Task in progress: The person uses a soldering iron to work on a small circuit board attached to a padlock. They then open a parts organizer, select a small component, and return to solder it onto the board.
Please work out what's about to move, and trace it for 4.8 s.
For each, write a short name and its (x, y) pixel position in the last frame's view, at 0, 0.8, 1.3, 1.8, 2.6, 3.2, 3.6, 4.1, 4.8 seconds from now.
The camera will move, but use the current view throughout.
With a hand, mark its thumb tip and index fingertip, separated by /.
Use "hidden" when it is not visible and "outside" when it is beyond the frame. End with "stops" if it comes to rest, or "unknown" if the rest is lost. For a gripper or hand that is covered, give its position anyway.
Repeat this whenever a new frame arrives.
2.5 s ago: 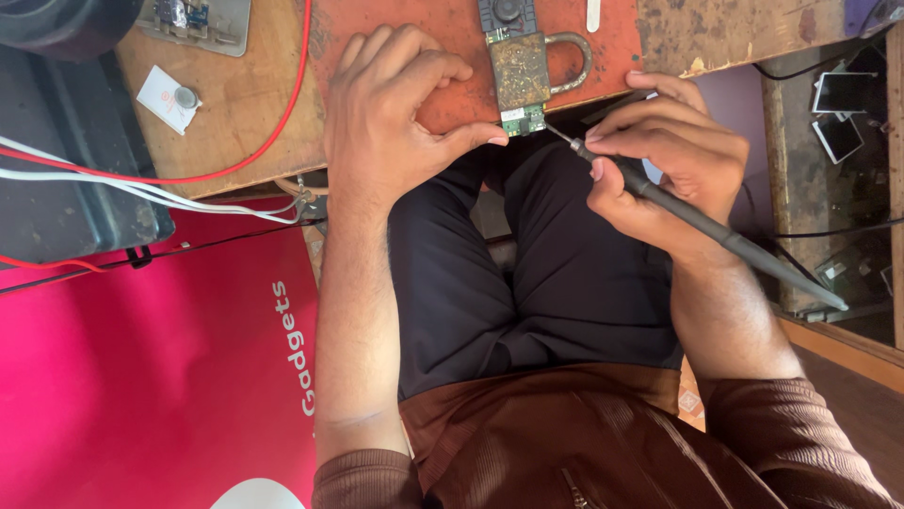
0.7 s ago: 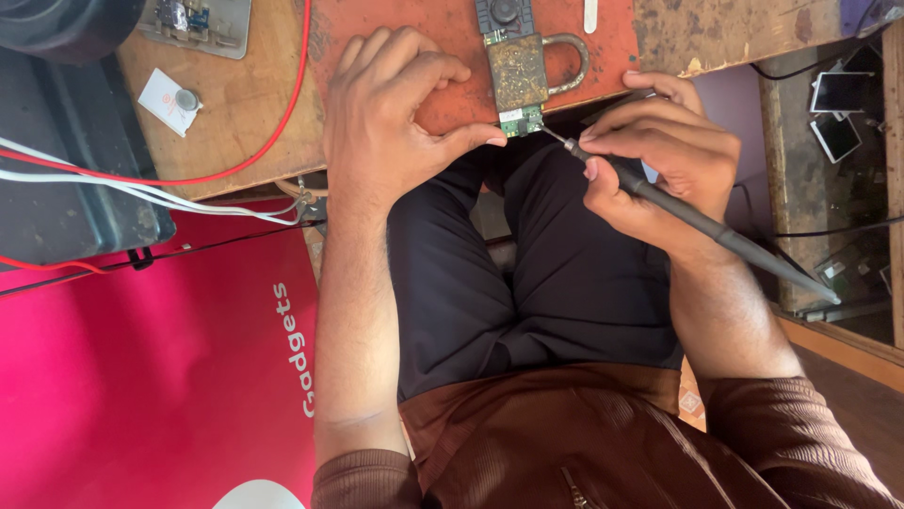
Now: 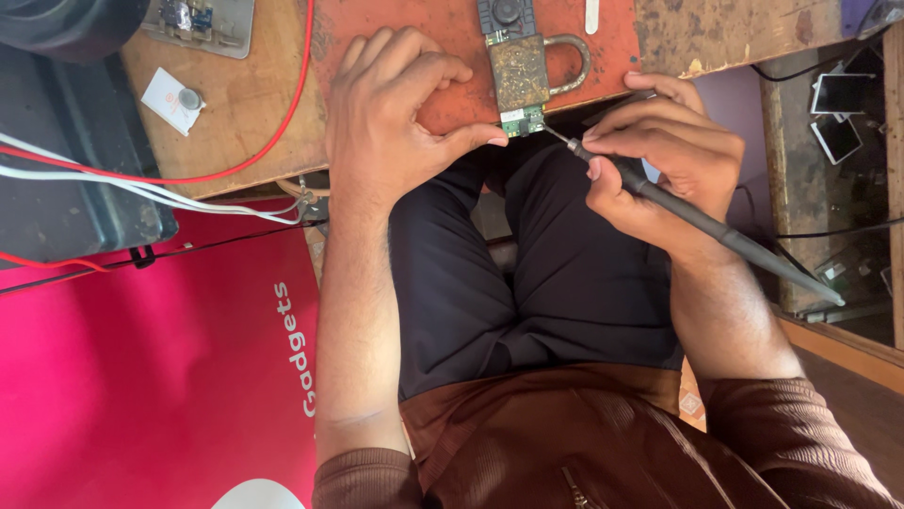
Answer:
black soldering iron: (691, 213) (687, 213) (682, 211) (690, 207) (703, 201) (698, 194) (699, 194) (707, 208) (875, 176)
left hand: (498, 144)/(455, 81) (501, 150)/(451, 85) (491, 155)/(443, 93) (493, 151)/(439, 95) (491, 152)/(445, 93) (492, 139)/(440, 86) (485, 141)/(439, 83) (499, 155)/(449, 95) (498, 148)/(454, 92)
right hand: (587, 157)/(594, 145) (587, 155)/(590, 145) (589, 155)/(592, 148) (600, 150)/(598, 142) (608, 140)/(611, 135) (606, 135)/(607, 137) (609, 137)/(609, 137) (612, 155)/(616, 145) (828, 54)/(840, 53)

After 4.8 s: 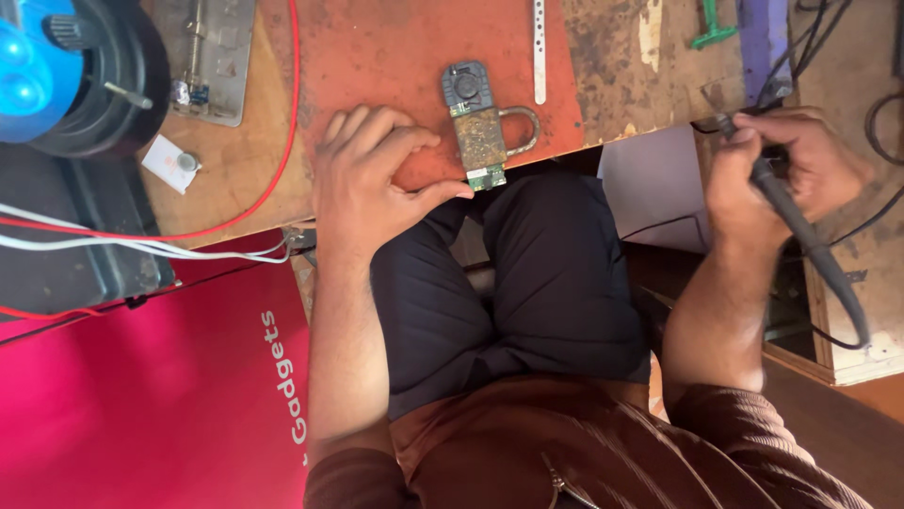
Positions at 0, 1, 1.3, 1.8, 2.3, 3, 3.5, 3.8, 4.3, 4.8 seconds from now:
black soldering iron: (788, 212) (631, 244) (630, 243) (628, 244) (629, 244) (633, 245) (633, 247) (635, 244) (629, 245) (619, 258)
right hand: (739, 113)/(750, 111) (545, 208)/(549, 200) (545, 208)/(549, 200) (542, 206)/(548, 199) (544, 205)/(550, 198) (545, 205)/(553, 195) (545, 208)/(548, 203) (546, 208)/(553, 199) (541, 206)/(548, 196) (539, 215)/(542, 208)

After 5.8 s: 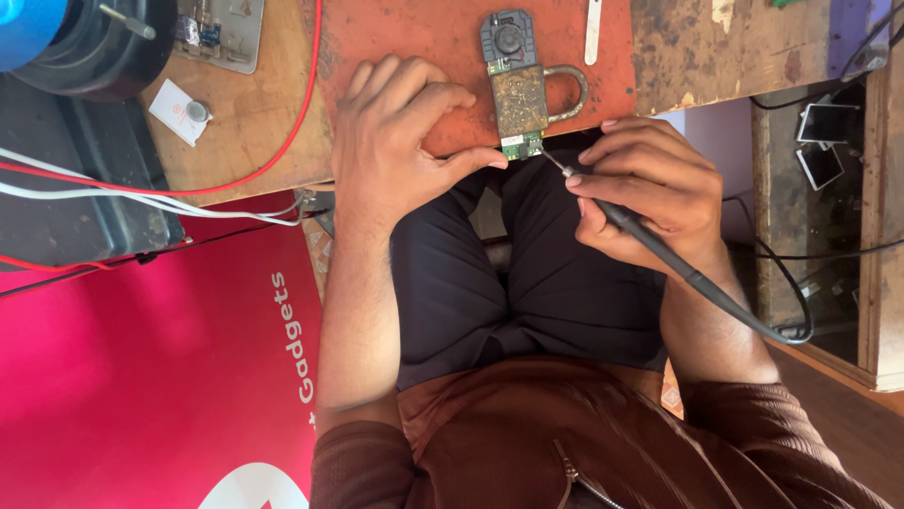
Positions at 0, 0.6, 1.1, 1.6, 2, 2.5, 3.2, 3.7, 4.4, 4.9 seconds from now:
black soldering iron: (655, 246) (654, 246) (680, 234) (677, 235) (658, 247) (660, 249) (667, 247) (681, 240) stops
right hand: (571, 193)/(573, 184) (571, 194)/(573, 186) (582, 183)/(591, 169) (578, 184)/(588, 171) (577, 195)/(578, 185) (578, 198)/(580, 186) (581, 195)/(584, 183) (582, 187)/(588, 175) stops

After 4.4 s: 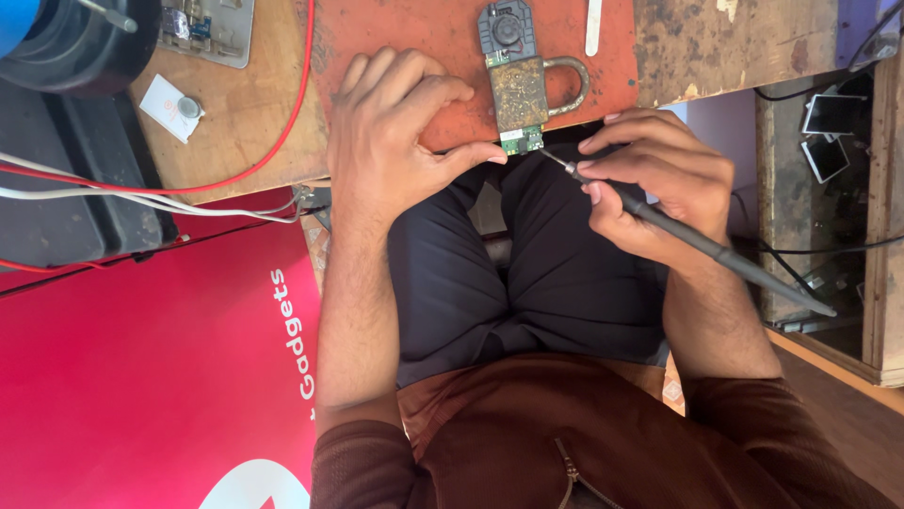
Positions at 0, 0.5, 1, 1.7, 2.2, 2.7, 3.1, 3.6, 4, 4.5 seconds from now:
black soldering iron: (681, 233) (679, 230) (675, 230) (681, 228) (677, 206) (686, 177) (660, 218) (650, 224) stops
left hand: (503, 162)/(457, 99) (502, 163)/(455, 96) (501, 165)/(454, 100) (500, 165)/(452, 102) (480, 169)/(438, 115) (481, 165)/(430, 129) (486, 164)/(434, 124) (485, 172)/(438, 121) stops
right hand: (582, 179)/(587, 167) (579, 178)/(588, 164) (577, 179)/(586, 165) (580, 179)/(587, 164) (597, 140)/(605, 128) (628, 118)/(630, 103) (587, 171)/(594, 157) (573, 172)/(588, 176) stops

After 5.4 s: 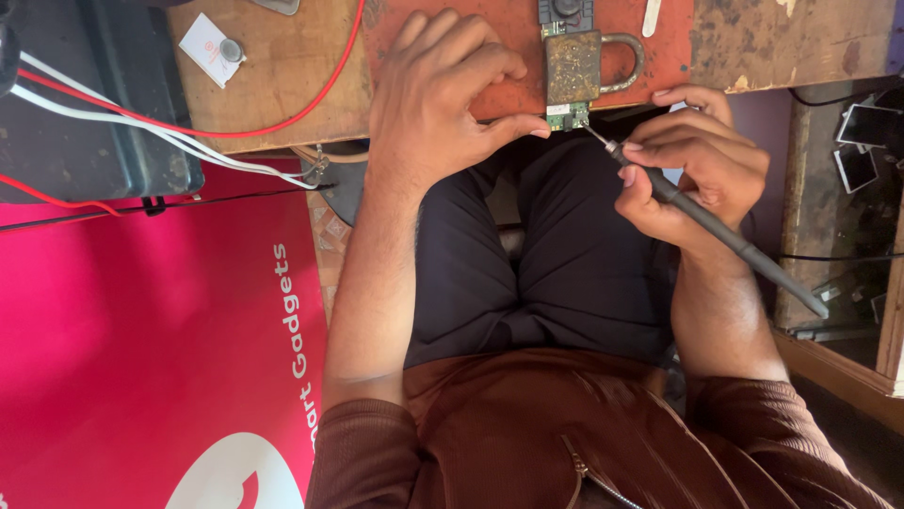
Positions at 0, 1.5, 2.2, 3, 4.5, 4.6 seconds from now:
black soldering iron: (702, 216) outside outside (722, 229) (716, 236) (715, 236)
left hand: (543, 143)/(508, 77) (557, 133)/(530, 75) (555, 134)/(524, 77) stops
right hand: (627, 155)/(637, 156) outside outside (639, 163)/(648, 153) (634, 167)/(643, 159) (633, 168)/(642, 160)

